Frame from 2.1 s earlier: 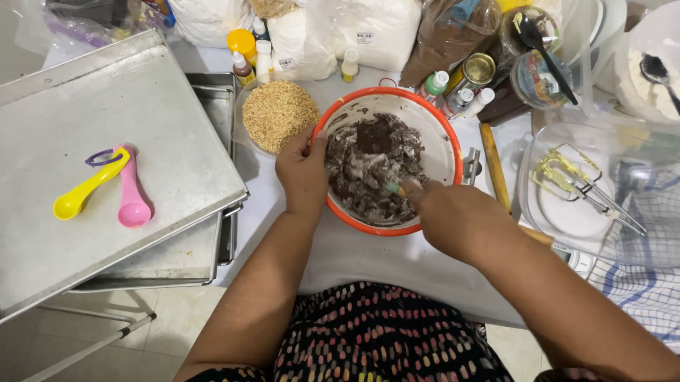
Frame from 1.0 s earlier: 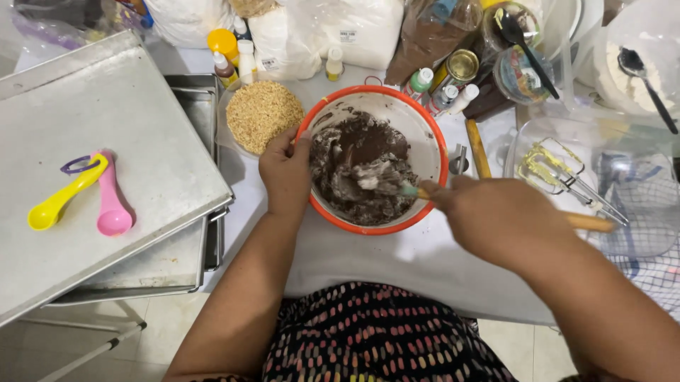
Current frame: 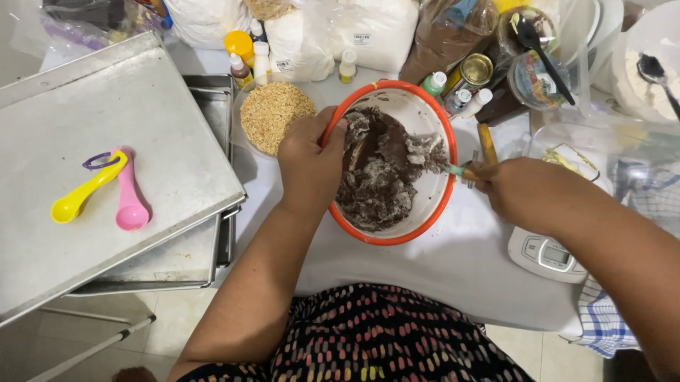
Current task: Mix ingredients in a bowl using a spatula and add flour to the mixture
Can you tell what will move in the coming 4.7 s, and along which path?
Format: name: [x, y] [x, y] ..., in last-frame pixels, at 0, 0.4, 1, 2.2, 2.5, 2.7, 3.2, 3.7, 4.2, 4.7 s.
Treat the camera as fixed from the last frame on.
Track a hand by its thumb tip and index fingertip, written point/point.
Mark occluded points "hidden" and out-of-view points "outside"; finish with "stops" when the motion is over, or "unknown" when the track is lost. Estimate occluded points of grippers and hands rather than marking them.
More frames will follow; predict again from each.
green spatula with wooden handle: [499, 185] [540, 171] [496, 218] [410, 232] [446, 222] [474, 196] [450, 187] [497, 199] [445, 195] [484, 191]
left hand: [341, 123]/[345, 118] [341, 125]/[342, 113] [344, 122]/[349, 111] [325, 132]/[326, 118] [311, 133]/[313, 123] [310, 135]/[312, 124] [326, 138]/[327, 128] [320, 140]/[320, 132] [319, 139]/[317, 130] [316, 138]/[317, 127]
right hand: [496, 190]/[469, 175] [513, 185]/[510, 183] [468, 217]/[481, 228] [408, 203]/[396, 226] [435, 226]/[425, 212] [480, 221]/[455, 172] [454, 198]/[424, 161] [495, 204]/[457, 191] [448, 204]/[436, 204] [477, 194]/[468, 179]

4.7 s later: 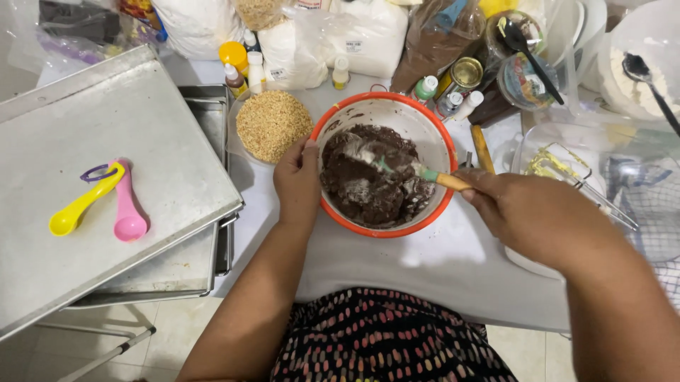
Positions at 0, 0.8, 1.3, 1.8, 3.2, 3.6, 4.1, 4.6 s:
green spatula with wooden handle: [476, 190] [464, 242] [396, 81] [397, 56] [306, 61] [312, 63] [347, 65] [371, 74]
left hand: [310, 143]/[311, 132] [445, 223]/[461, 200] [419, 111]/[408, 84] [416, 80]/[400, 60] [344, 65]/[327, 42] [341, 71]/[326, 52] [371, 84]/[361, 64] [396, 96]/[388, 80]
right hand: [469, 193]/[460, 178] [451, 227]/[450, 193] [470, 103]/[457, 111] [389, 129]/[394, 108] [377, 189]/[373, 173] [374, 200]/[376, 185] [399, 144]/[403, 147] [397, 154]/[393, 122]

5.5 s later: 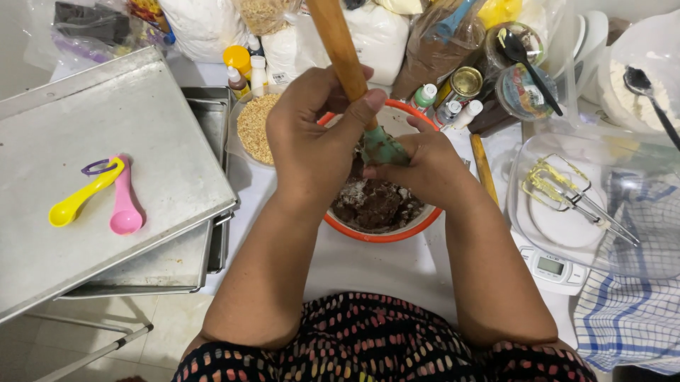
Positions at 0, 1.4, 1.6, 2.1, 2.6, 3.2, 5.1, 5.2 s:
green spatula with wooden handle: [351, 74] [315, 68] [323, 67] [325, 74] [294, 70] [258, 79] [282, 137] [282, 137]
translucent plastic flour bowl: [646, 74] [646, 74] [646, 74] [646, 74] [646, 74] [646, 74] [473, 101] [420, 131]
metal spoon with black handle: [653, 103] [653, 103] [653, 103] [653, 103] [653, 103] [653, 103] [485, 149] [435, 166]
left hand: [377, 95]/[368, 77] [323, 87]/[328, 51] [330, 90]/[336, 58] [336, 99]/[339, 72] [313, 89]/[291, 57] [308, 87]/[271, 77] [386, 155]/[385, 130] [385, 148]/[384, 125]
right hand: [369, 176]/[384, 177] [403, 165]/[405, 162] [403, 147]/[396, 146] [387, 155]/[388, 147] [412, 164]/[388, 157] [416, 171]/[390, 158] [558, 92]/[579, 17] [496, 106]/[512, 35]

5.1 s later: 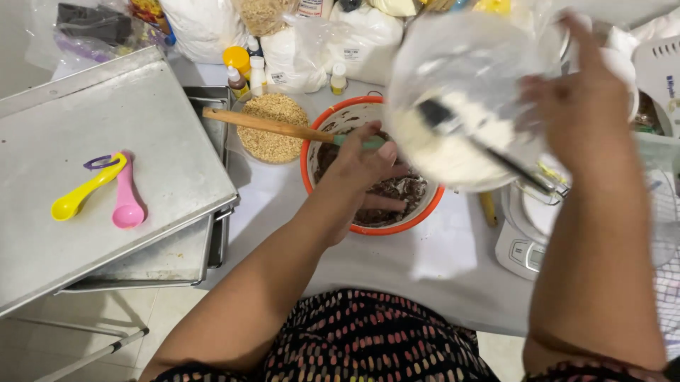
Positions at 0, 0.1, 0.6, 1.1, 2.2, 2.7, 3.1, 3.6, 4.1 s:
translucent plastic flour bowl: [467, 101] [418, 126] [360, 110] [359, 103] [258, 58] [286, 70] [296, 76] [355, 104] [340, 98]
metal spoon with black handle: [480, 146] [433, 160] [375, 144] [408, 128] [423, 131] [445, 129] [450, 127] [411, 129] [418, 115]
left hand: [387, 149]/[384, 127] [385, 142]/[383, 122] [336, 125]/[331, 110] [332, 116]/[322, 100] [247, 84]/[228, 73] [272, 97]/[251, 82] [282, 102]/[259, 85] [326, 119]/[318, 110] [306, 110]/[305, 113]
right hand: [549, 92]/[567, 19] [490, 104]/[504, 36] [396, 156]/[389, 133] [420, 134]/[410, 126] [440, 140]/[431, 130] [463, 138]/[453, 129] [468, 132]/[458, 121] [436, 134]/[424, 123] [437, 127]/[427, 108]

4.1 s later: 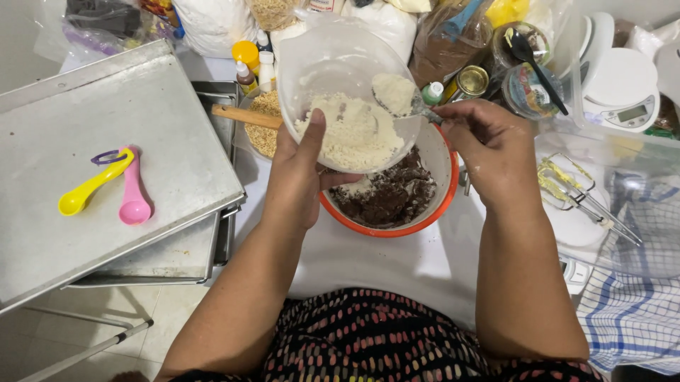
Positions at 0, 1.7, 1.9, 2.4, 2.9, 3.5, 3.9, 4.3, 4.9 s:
green spatula with wooden handle: [278, 123] [278, 123] [278, 123] [278, 123] [278, 123] [278, 123] [278, 123] [278, 123] [299, 117]
translucent plastic flour bowl: [350, 94] [118, 129] stops
metal spoon with black handle: [431, 115] [402, 132] [396, 136] [370, 136] [390, 138] [333, 129] [138, 159] [164, 167] [164, 167]
left hand: [314, 106]/[312, 109] [55, 183]/[53, 173] [322, 173]/[330, 153] [377, 139]/[374, 150] [382, 167]/[373, 166] [329, 152]/[325, 139] [144, 170]/[134, 155] [113, 160]/[72, 140] [306, 135]/[276, 110]
right hand: [448, 126]/[439, 106] [433, 165]/[433, 117] [426, 158]/[427, 113] [417, 148]/[412, 116] [414, 124]/[403, 123] [424, 126]/[413, 108] [396, 118]/[395, 106] [403, 111]/[393, 97] [395, 106]/[391, 95]

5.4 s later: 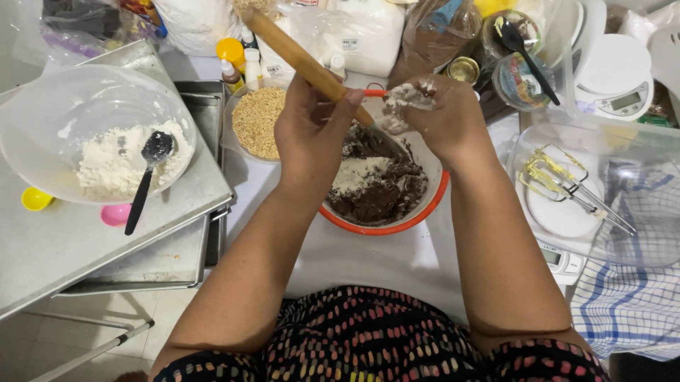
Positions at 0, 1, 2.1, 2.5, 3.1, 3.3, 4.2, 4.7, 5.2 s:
green spatula with wooden handle: [324, 83] [318, 72] [305, 73] [284, 72] [300, 67] [288, 67] [304, 71] [280, 66] [277, 73]
left hand: [357, 91]/[336, 82] [349, 70]/[328, 76] [334, 65]/[308, 66] [303, 51]/[277, 58] [329, 59]/[302, 63] [315, 49]/[289, 56] [334, 59]/[307, 65] [297, 41]/[270, 45] [302, 58]/[280, 64]
right hand: [399, 108]/[391, 96] [383, 145]/[375, 137] [390, 159]/[375, 146] [393, 169]/[379, 156] [386, 140]/[372, 131] [393, 155]/[389, 142] [382, 161]/[370, 148] [391, 168]/[384, 159] [407, 142]/[394, 132]

